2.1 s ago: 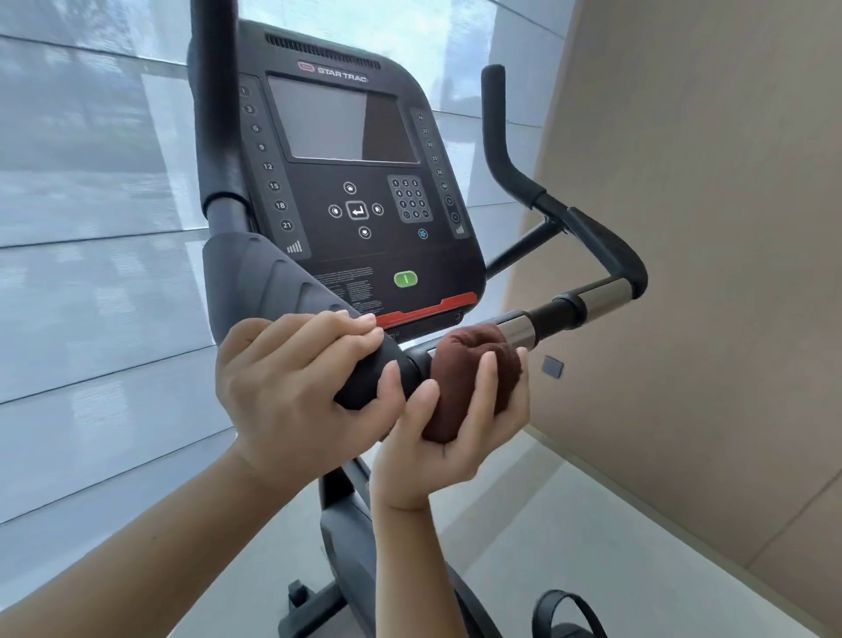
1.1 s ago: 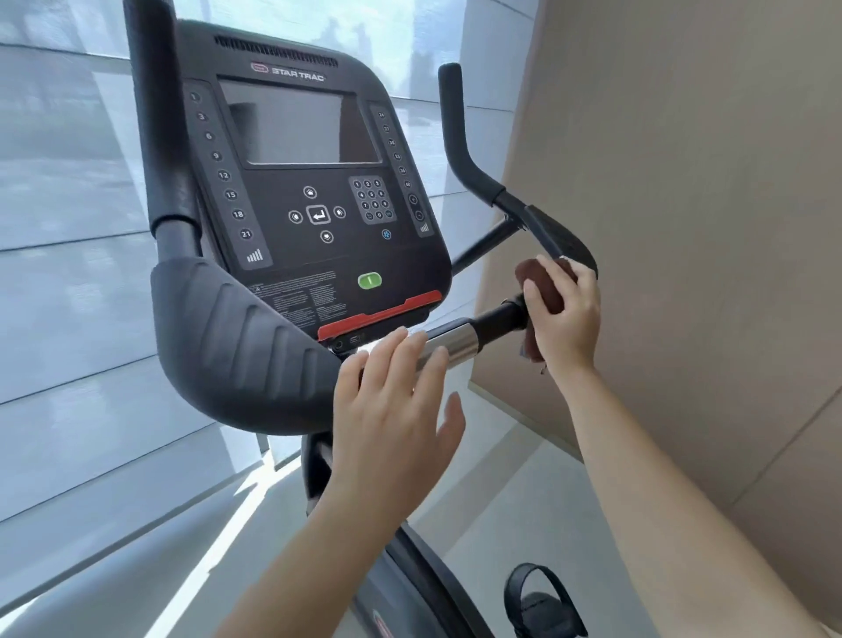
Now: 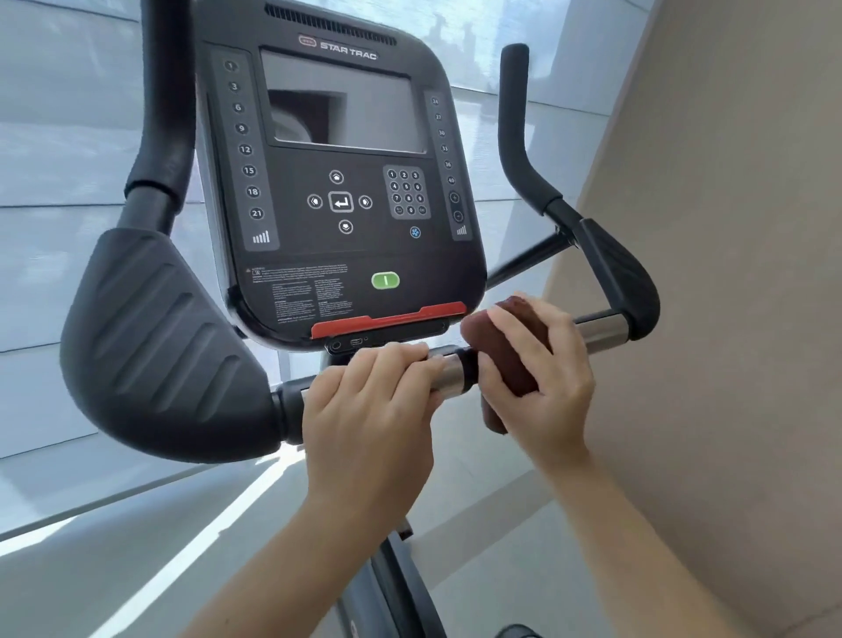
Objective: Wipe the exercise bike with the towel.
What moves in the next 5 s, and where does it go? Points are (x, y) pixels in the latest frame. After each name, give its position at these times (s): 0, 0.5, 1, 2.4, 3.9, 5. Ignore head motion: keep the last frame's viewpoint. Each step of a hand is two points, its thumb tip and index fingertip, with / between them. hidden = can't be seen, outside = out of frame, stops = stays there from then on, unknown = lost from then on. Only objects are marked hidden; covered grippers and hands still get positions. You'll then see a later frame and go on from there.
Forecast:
brown towel: (507, 353) (558, 353) (598, 329) (624, 330) (605, 331) outside
left hand: (431, 370)/(428, 368) (446, 396)/(435, 376) (518, 355)/(521, 333) (517, 354)/(517, 343) (522, 346)/(518, 345) outside
right hand: (490, 336)/(492, 306) (534, 338)/(558, 313) (586, 313)/(590, 283) (617, 313)/(629, 287) (587, 314)/(604, 285) outside

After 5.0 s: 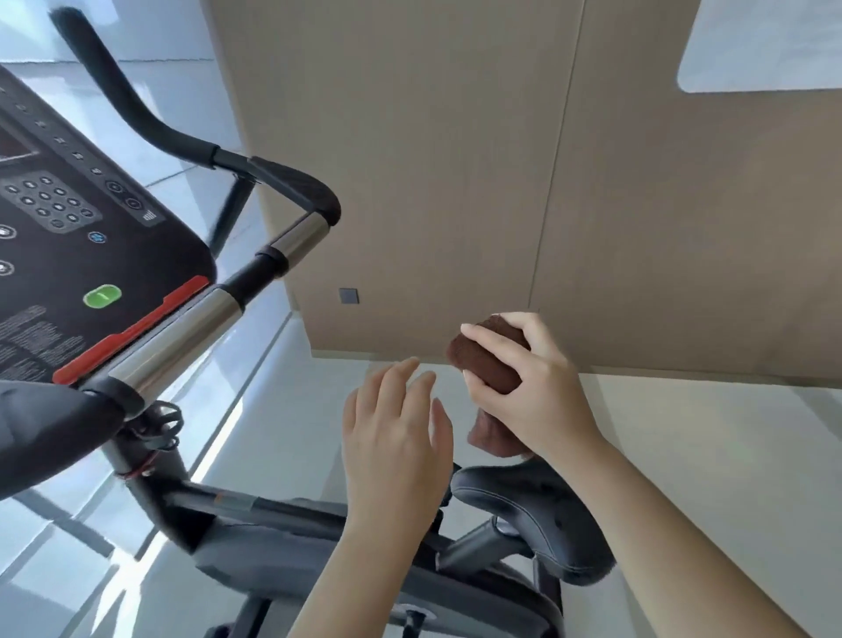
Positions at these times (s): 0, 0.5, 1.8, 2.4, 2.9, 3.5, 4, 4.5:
brown towel: (493, 375) outside (707, 213) (526, 175) (451, 176) (306, 158) (327, 183) (341, 194)
left hand: (428, 410)/(425, 387) (808, 438)/(809, 412) (668, 228)/(659, 221) (504, 194)/(497, 187) (447, 181)/(430, 185) (333, 197)/(311, 198) (325, 213)/(303, 222) (329, 218)/(302, 223)
right hand: (468, 371)/(462, 326) outside (693, 207)/(690, 186) (517, 172)/(508, 156) (439, 174)/(433, 152) (297, 154)/(273, 134) (320, 189)/(297, 168) (336, 202)/(316, 184)

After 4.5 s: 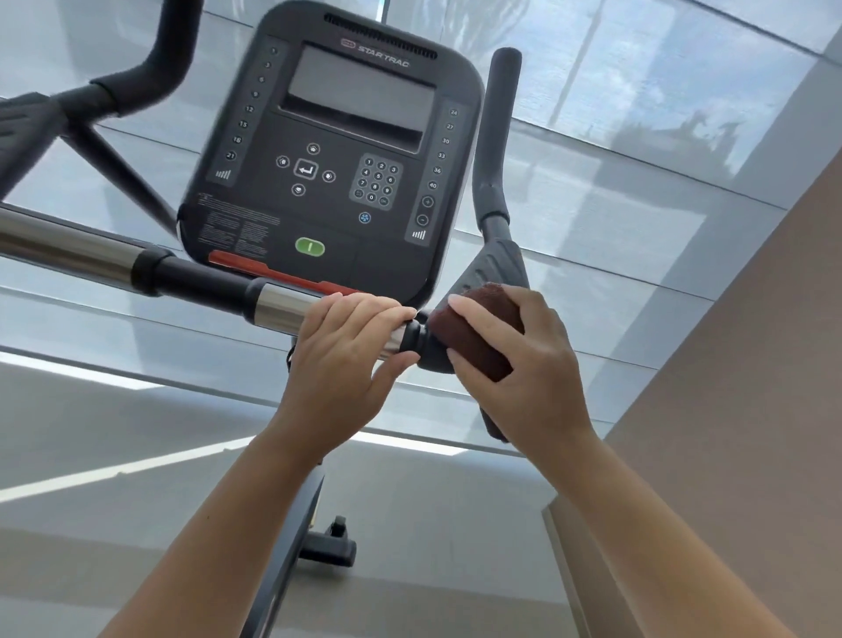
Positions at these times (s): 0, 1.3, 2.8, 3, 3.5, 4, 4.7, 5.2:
brown towel: (480, 342) (486, 332) (516, 328) (531, 333) (539, 281) (535, 268) (526, 349) (481, 370)
left hand: (411, 342)/(399, 319) (403, 349)/(394, 323) (420, 347)/(400, 323) (438, 354)/(404, 326) (514, 340)/(485, 286) (507, 335)/(480, 290) (438, 351)/(416, 313) (416, 348)/(414, 317)
right hand: (454, 341)/(452, 293) (460, 325)/(469, 277) (493, 324)/(492, 271) (507, 326)/(511, 269) (521, 269)/(531, 228) (520, 254)/(527, 220) (511, 323)/(557, 292) (455, 341)/(529, 328)

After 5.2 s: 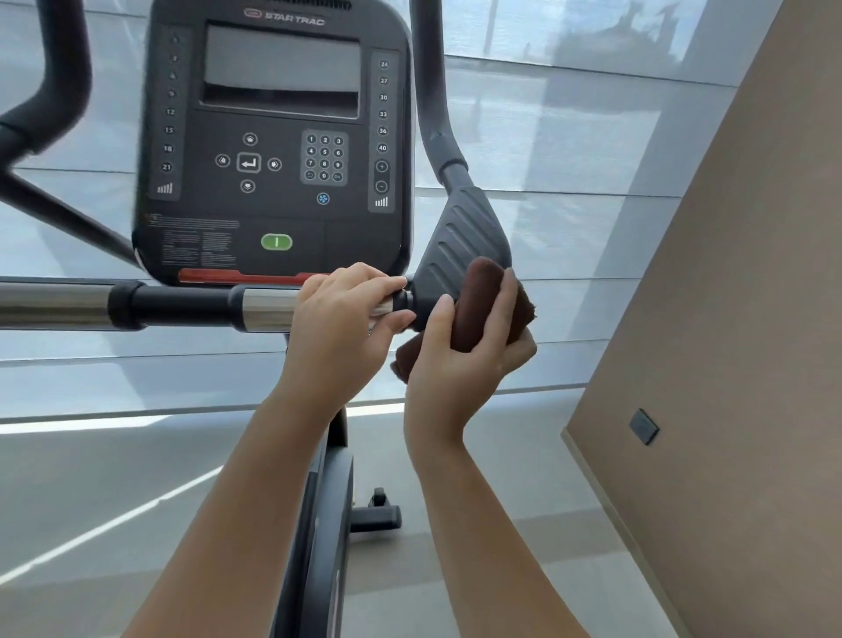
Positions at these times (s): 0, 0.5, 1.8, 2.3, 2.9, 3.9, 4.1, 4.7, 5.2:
brown towel: (474, 318) (516, 327) (513, 164) (468, 143) (464, 137) (456, 96) (478, 140) (475, 133) (465, 101)
left hand: (407, 314)/(398, 285) (411, 302)/(400, 292) (469, 200)/(473, 176) (469, 196)/(469, 185) (464, 197)/(470, 183) (453, 175)/(449, 132) (447, 179)/(448, 149) (450, 177)/(445, 150) (458, 175)/(449, 151)
right hand: (442, 298)/(509, 268) (490, 310)/(529, 256) (496, 170)/(506, 120) (451, 146)/(447, 107) (446, 146)/(432, 109) (440, 102)/(436, 55) (462, 142)/(454, 101) (459, 124)/(461, 86) (447, 100)/(453, 50)

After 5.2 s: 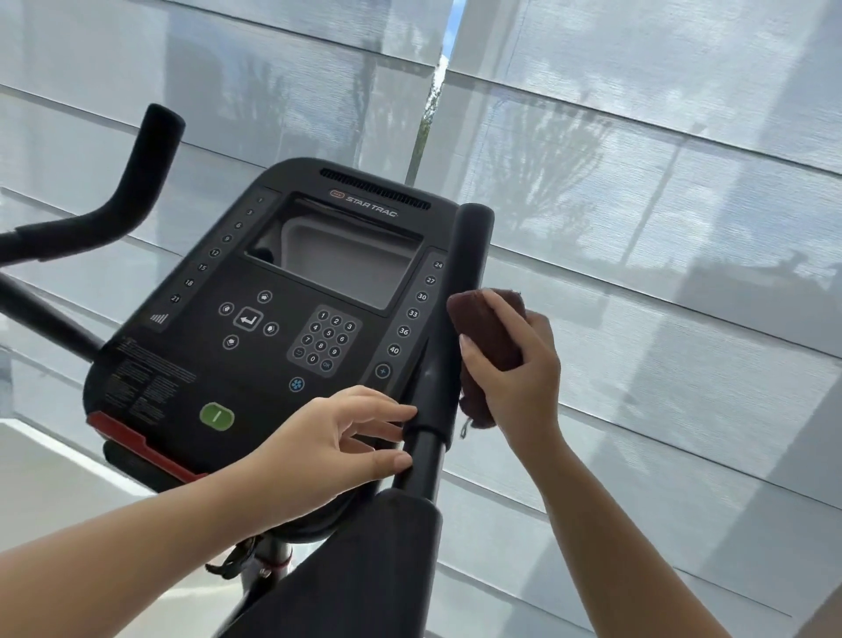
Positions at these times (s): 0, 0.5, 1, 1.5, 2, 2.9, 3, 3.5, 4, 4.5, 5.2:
brown towel: (488, 345) (480, 331) (467, 347) (469, 344) (521, 326) (494, 342) (484, 386) (506, 338) (497, 323) (476, 350) (476, 346)
left hand: (414, 461)/(426, 411) (413, 454)/(426, 406) (412, 460)/(421, 408) (413, 466)/(420, 413) (449, 414)/(453, 359) (449, 419)/(444, 372) (441, 416)/(447, 374) (435, 408)/(460, 375) (463, 409)/(462, 379) (440, 394)/(422, 371) (432, 398)/(430, 369)
right hand: (466, 334)/(485, 283) (453, 331)/(474, 279) (427, 350)/(421, 301) (441, 346)/(432, 294) (500, 309)/(530, 264) (476, 336)/(503, 300) (471, 373)/(499, 344) (485, 336)/(510, 291) (487, 328)/(499, 283) (463, 363)/(477, 320) (473, 353)/(479, 307)

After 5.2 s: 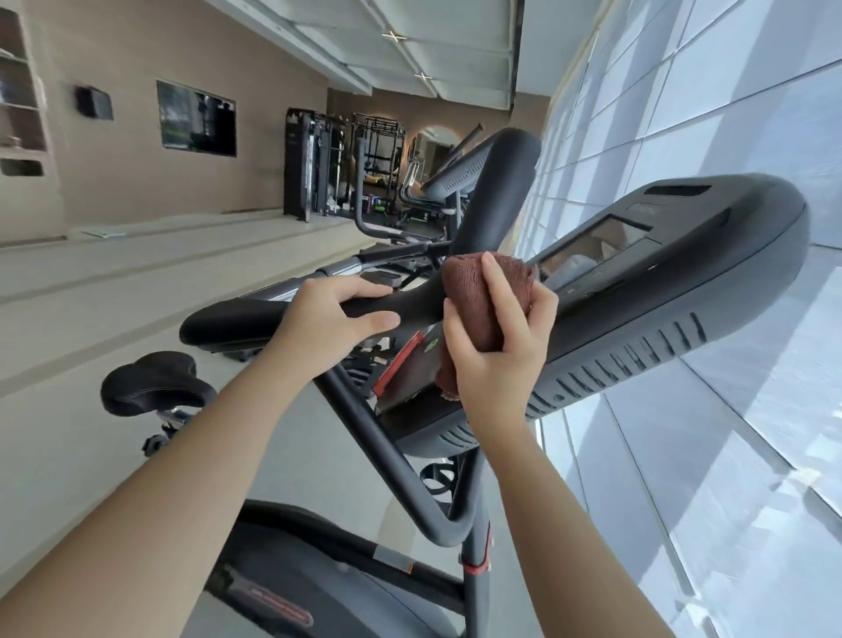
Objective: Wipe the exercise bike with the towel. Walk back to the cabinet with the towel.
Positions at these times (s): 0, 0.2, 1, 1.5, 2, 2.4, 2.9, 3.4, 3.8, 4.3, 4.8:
brown towel: (485, 310) (531, 198) (509, 245) (535, 210) (525, 248) (443, 338) (463, 362) (441, 332) (271, 391) (0, 423) outside
left hand: (397, 318)/(398, 286) (389, 318)/(401, 288) (418, 315)/(437, 284) (401, 313)/(441, 287) (401, 307)/(422, 282) (390, 312)/(414, 284) (363, 324)/(381, 290) (328, 344)/(336, 314) (137, 428)/(146, 394) outside outside
right hand: (451, 299)/(486, 253) (497, 191)/(543, 140) (472, 247)/(513, 196) (508, 199)/(553, 147) (497, 239)/(541, 199) (414, 322)/(457, 305) (433, 356)/(476, 324) (399, 331)/(440, 290) (228, 389)/(252, 317) outside outside

